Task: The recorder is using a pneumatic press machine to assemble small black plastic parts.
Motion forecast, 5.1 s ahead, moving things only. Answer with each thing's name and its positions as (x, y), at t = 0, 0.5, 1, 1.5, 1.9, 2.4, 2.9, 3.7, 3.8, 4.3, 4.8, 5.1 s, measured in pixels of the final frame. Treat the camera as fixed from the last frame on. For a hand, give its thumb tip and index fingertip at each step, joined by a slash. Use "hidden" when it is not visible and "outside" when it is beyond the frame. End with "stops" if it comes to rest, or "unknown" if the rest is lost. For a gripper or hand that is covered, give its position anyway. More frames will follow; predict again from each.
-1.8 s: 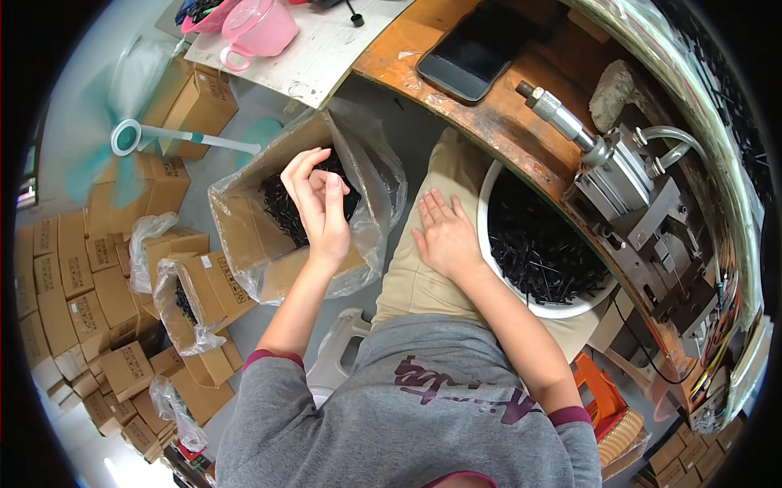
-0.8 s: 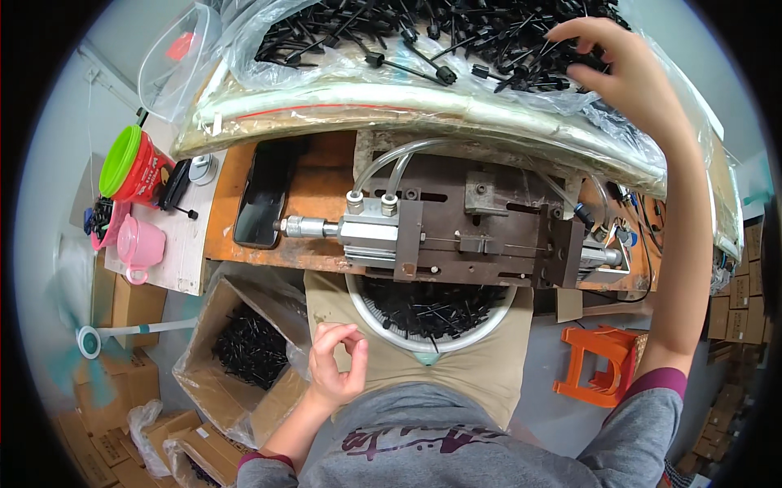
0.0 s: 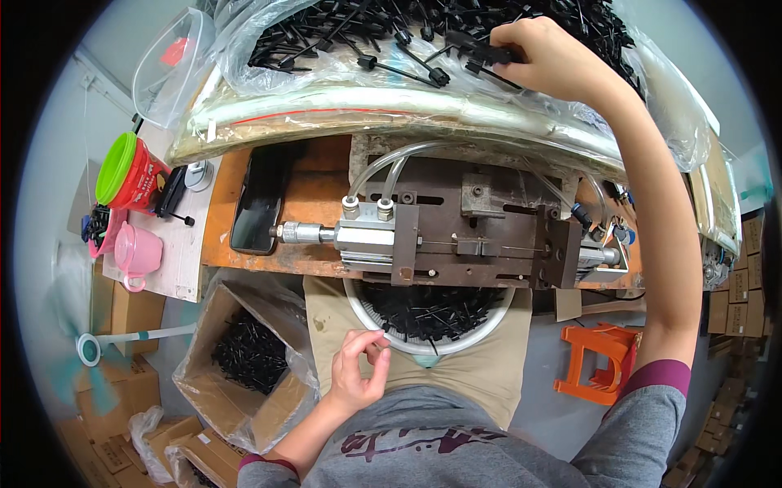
bunch of black plastic stems: (486, 54) (564, 18) (556, 260) (586, 284) (582, 288) (582, 291) (656, 231) hidden hidden hidden hidden hidden
black plastic stem with cap: hidden hidden (480, 275) (475, 279) (478, 244) (478, 240) (478, 248) (454, 324) (457, 325) (465, 340) (467, 340) (471, 343)
left hand: (385, 350)/(377, 331) (389, 353)/(381, 331) (445, 337)/(430, 260) (469, 349)/(470, 316) (475, 304)/(477, 286) (471, 302)/(476, 285) (477, 311)/(480, 292) (439, 390)/(436, 357) (441, 393)/(438, 361) (439, 405)/(444, 369) (446, 401)/(442, 370) (448, 399)/(452, 376)
right hand: (503, 66)/(501, 46) (545, 6)/(545, 13) (574, 236)/(550, 235) (605, 271)/(591, 260) (596, 283)/(585, 272) (596, 287)/(585, 275) (626, 187)/(631, 180) (507, 245)/(493, 238) (493, 273)/(470, 272) (490, 286)/(477, 286) (494, 287)/(485, 286) (503, 294)/(491, 292)

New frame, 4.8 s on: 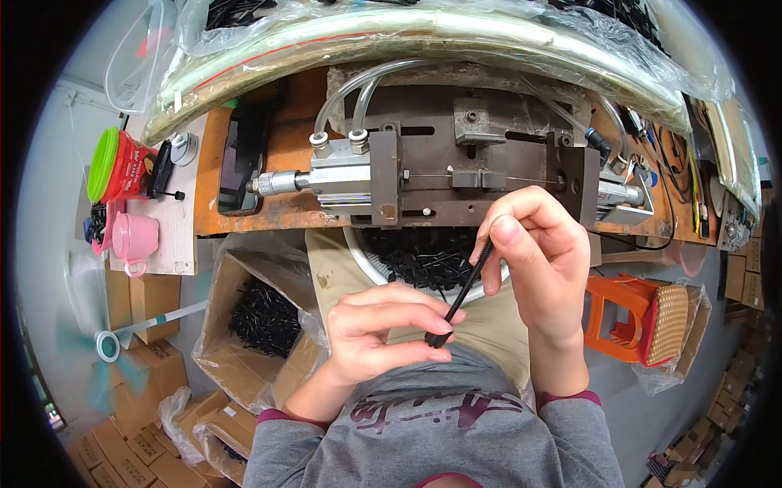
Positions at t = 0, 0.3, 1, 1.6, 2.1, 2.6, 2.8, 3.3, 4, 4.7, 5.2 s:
black plastic stem with cap: (466, 290) (471, 294) (463, 303) (470, 307) (485, 302) hidden hidden hidden hidden hidden hidden
bunch of black plastic stems: hidden hidden hidden hidden hidden hidden outside outside (517, 223) (587, 247) (582, 249)
black plastic stem with cap: hidden hidden hidden hidden hidden hidden hidden hidden hidden (489, 191) (480, 177)
left hand: (447, 363)/(440, 327) (449, 359)/(451, 333) (448, 360)/(460, 336) (448, 368)/(459, 345) (450, 351)/(474, 340) (442, 291)/(450, 259) (440, 293)/(445, 242) (455, 313)/(469, 269) (456, 309)/(466, 257) (468, 258)/(478, 235) (475, 246)/(477, 224)
right hand: (493, 224)/(482, 223) (503, 232)/(489, 229) (469, 304)/(460, 305) (480, 306)/(460, 312) (503, 277)/(485, 286) outside outside outside (535, 197)/(511, 191) (599, 236)/(590, 228) (598, 236)/(586, 232)

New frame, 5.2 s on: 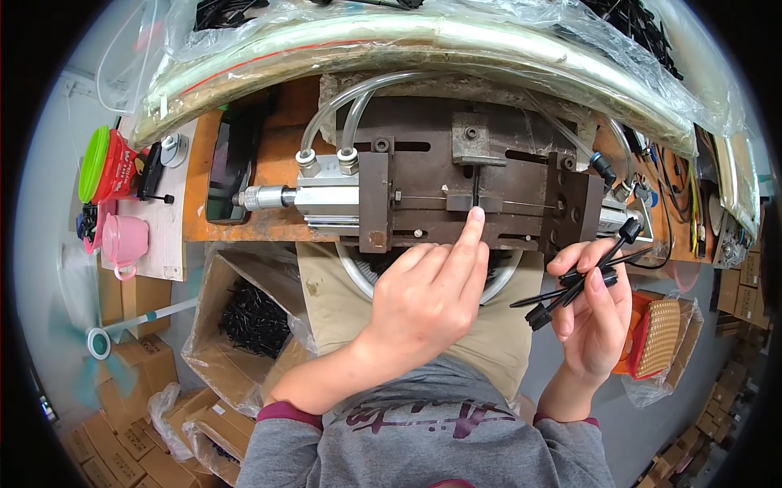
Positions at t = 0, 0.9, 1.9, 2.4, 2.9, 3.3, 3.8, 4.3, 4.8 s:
bunch of black plastic stems: (579, 281) (577, 280) (547, 285) (579, 270) (622, 295) (583, 319) (622, 267) (576, 279) hidden
black plastic stem with cap: (477, 198) (475, 236) (389, 296) (427, 389) hidden hidden hidden hidden hidden
black plastic stem with cap: hidden hidden hidden (519, 286) (477, 195) (476, 211) hidden hidden hidden
left hand: (468, 269)/(471, 247) (467, 282)/(476, 258) (447, 334)/(452, 280) (485, 347)/(489, 314) (472, 268)/(469, 250) (496, 311)/(496, 267) (471, 293)/(475, 267) (474, 279)/(481, 253) (470, 304)/(478, 282)
right hand: (597, 269)/(585, 263) (586, 271)/(573, 263) (555, 276)/(542, 270) (588, 265)/(574, 249) (612, 284)/(610, 265) (572, 252)/(589, 242) (604, 235)/(620, 211) (589, 262)/(570, 270) (567, 261)/(551, 249)

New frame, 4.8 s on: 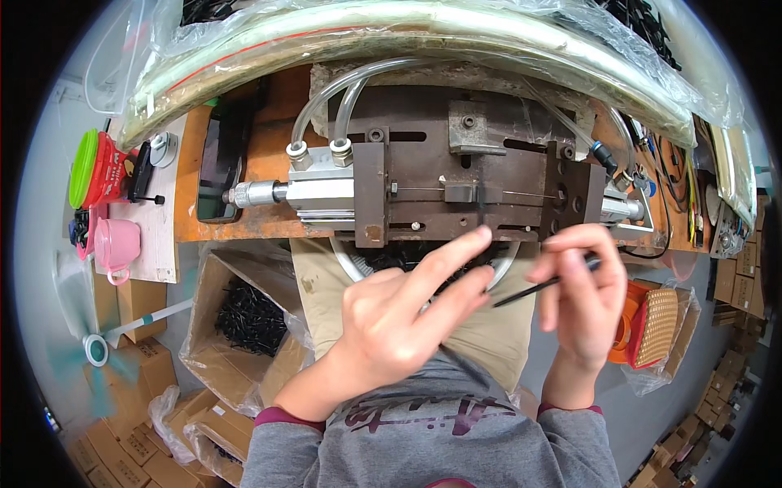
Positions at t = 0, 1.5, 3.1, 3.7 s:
black plastic stem with cap: (481, 205) (413, 257) hidden hidden
black plastic stem with cap: (544, 284) (476, 186) (593, 253) (549, 287)
left hand: (471, 298)/(480, 275) (421, 293)/(452, 286) (198, 114)/(192, 101) (223, 70)/(202, 59)
right hand: (570, 252)/(553, 241) (484, 266)/(479, 238) (630, 247)/(609, 227) (557, 284)/(542, 268)

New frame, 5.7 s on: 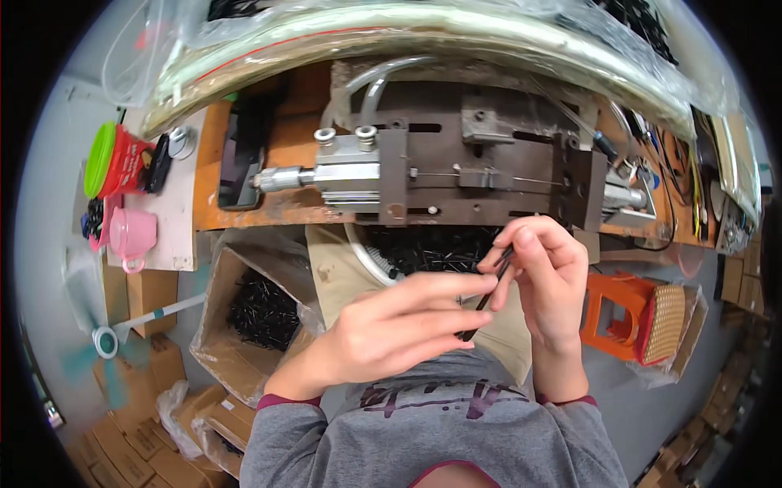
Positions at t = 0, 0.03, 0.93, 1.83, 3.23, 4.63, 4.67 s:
black plastic stem with cap: (483, 303) (487, 305) (495, 293) (489, 281) hidden hidden hidden
black plastic stem with cap: (503, 262) (506, 261) (513, 273) (513, 246) hidden hidden hidden
left hand: (465, 346)/(477, 316) (465, 346)/(479, 317) (466, 345)/(481, 318) (468, 330)/(483, 306) (476, 282)/(482, 262) (458, 311)/(480, 282) (458, 307)/(480, 279)
right hand: (520, 229)/(497, 236) (523, 228)/(499, 237) (528, 244)/(506, 248) (507, 259)/(494, 262) outside outside outside

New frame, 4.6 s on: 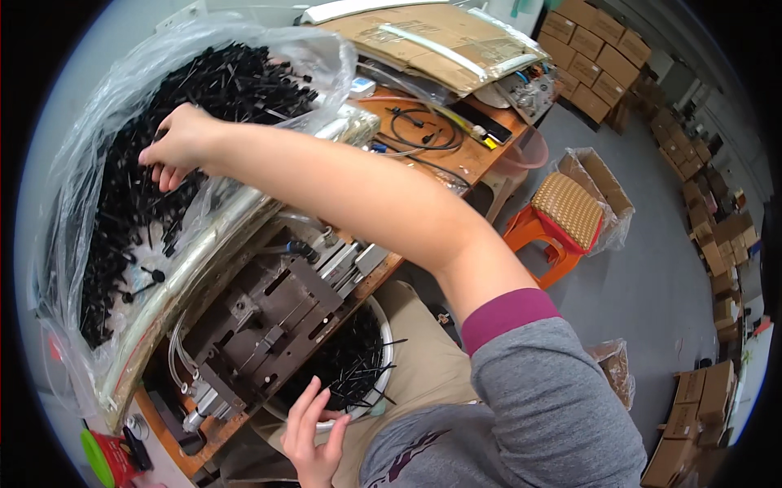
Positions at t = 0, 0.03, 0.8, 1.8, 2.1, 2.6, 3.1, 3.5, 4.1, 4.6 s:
bunch of black plastic stems: (159, 137) (162, 131) (314, 313) (336, 350) (339, 362) hidden hidden hidden hidden hidden
black plastic stem with cap: hidden hidden hidden hidden (310, 355) (275, 331) hidden hidden hidden hidden
black plastic stem with cap: hidden hidden hidden hidden hidden (307, 333) (299, 342) (268, 335) (249, 365) hidden
black plastic stem with cap: hidden hidden hidden hidden hidden hidden hidden (160, 264) (156, 258) (153, 296)
left hand: (343, 416)/(326, 393) (338, 414)/(320, 393) (312, 397)/(290, 378) (342, 396)/(312, 376) (339, 395)/(308, 378) (313, 374)/(297, 361) (253, 373)/(226, 355) (165, 273)/(149, 271) (163, 257)/(145, 244) (175, 299)/(153, 290)
right hand: (144, 160)/(154, 162) (144, 158)/(153, 161) (304, 320)/(299, 321) (324, 361)/(342, 365) (325, 359)/(328, 364) (343, 317)/(322, 301) (335, 370)/(321, 356) (318, 365)/(305, 358) (198, 250)/(189, 240) (201, 188)/(161, 188)

